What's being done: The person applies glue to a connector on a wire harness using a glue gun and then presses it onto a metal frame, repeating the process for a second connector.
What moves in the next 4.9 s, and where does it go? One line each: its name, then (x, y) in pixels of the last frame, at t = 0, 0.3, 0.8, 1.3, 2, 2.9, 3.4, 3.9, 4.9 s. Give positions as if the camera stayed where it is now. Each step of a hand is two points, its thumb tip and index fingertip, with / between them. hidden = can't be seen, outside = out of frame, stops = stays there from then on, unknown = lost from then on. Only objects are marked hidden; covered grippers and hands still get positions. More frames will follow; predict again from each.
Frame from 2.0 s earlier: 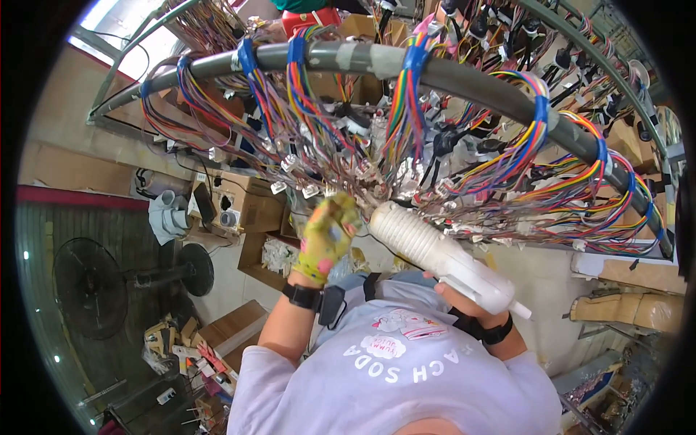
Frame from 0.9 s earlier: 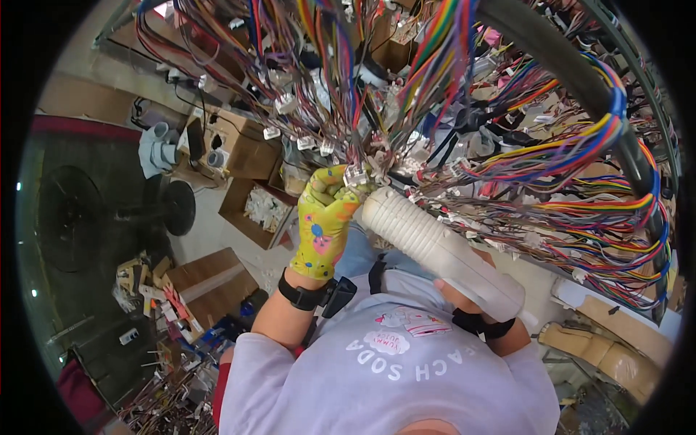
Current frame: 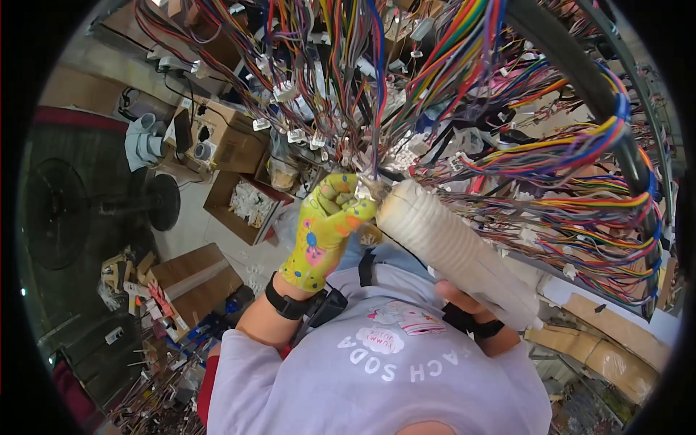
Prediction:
white hot glue gun: (457, 252) (450, 254) (509, 236) (491, 211) (469, 207) (459, 207) (451, 202) (448, 202) (426, 206)
white connector with colored wires: (364, 189) (380, 202) (414, 230) (413, 240) (401, 238) (402, 236) (394, 233) (388, 234) (380, 225)
left hand: (365, 208)/(358, 181) (373, 237)/(365, 206) (411, 249)/(402, 228) (386, 242)/(390, 219) (386, 196)/(380, 189) (393, 234)/(403, 207) (377, 192)/(387, 179) (361, 198)/(373, 182) (380, 243)/(374, 211)
right hand: (437, 287)/(438, 239) (429, 308)/(428, 217) (428, 281)/(452, 216) (414, 254)/(436, 205) (411, 243)/(435, 200) (409, 244)/(437, 196) (397, 243)/(433, 188) (398, 241)/(414, 201) (385, 244)/(430, 194)

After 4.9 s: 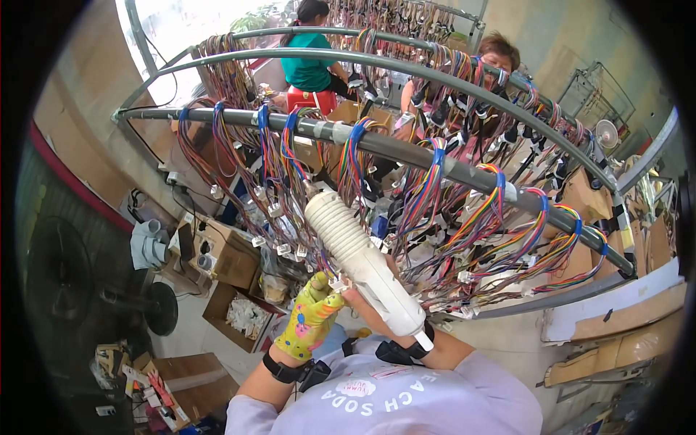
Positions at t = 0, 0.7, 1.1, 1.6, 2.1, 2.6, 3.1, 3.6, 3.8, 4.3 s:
white hot glue gun: (364, 264) (403, 291) (391, 306) stops
white connector with colored wires: (339, 283) (306, 257) (311, 261) (313, 264) stops
left hand: (341, 295)/(336, 277) (315, 266)/(305, 255) (316, 266)/(308, 258) (320, 269)/(308, 261) (318, 271)/(306, 261) (319, 269)/(308, 259) (321, 271)/(309, 260) (322, 273)/(309, 263) stops
right hand: (344, 294)/(364, 256) (392, 328)/(396, 303) (388, 337)/(386, 315) (387, 333)/(385, 313) (387, 333)/(380, 311) (387, 333)/(377, 312) (385, 331)/(382, 309) (383, 335)/(380, 316) stops

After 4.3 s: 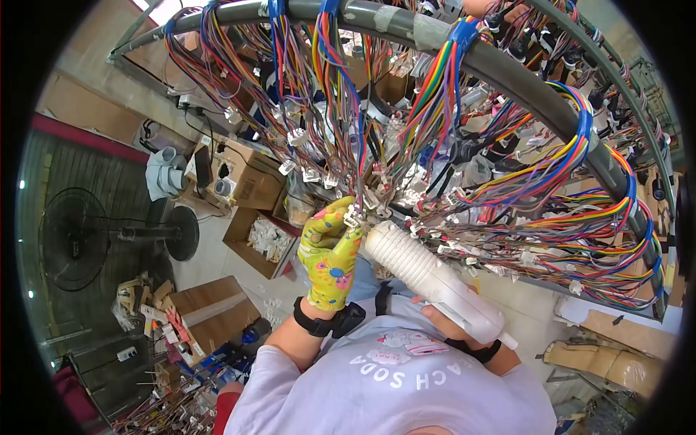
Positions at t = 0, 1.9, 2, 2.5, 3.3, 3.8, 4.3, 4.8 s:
right hand: (422, 311)/(422, 287) (422, 311)/(420, 285) (422, 310)/(421, 285) (426, 303)/(420, 283) (431, 310)/(432, 298) (430, 297)/(416, 281) stops

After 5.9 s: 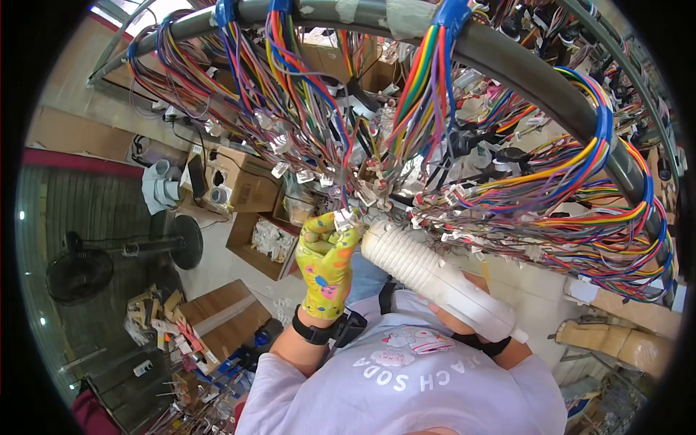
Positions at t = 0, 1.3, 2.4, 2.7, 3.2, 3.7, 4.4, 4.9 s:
left hand: (352, 232)/(333, 216) (352, 238)/(334, 219) (350, 240)/(331, 220) (350, 238)/(331, 220) (349, 237)/(331, 218) (333, 234)/(332, 202) unknown

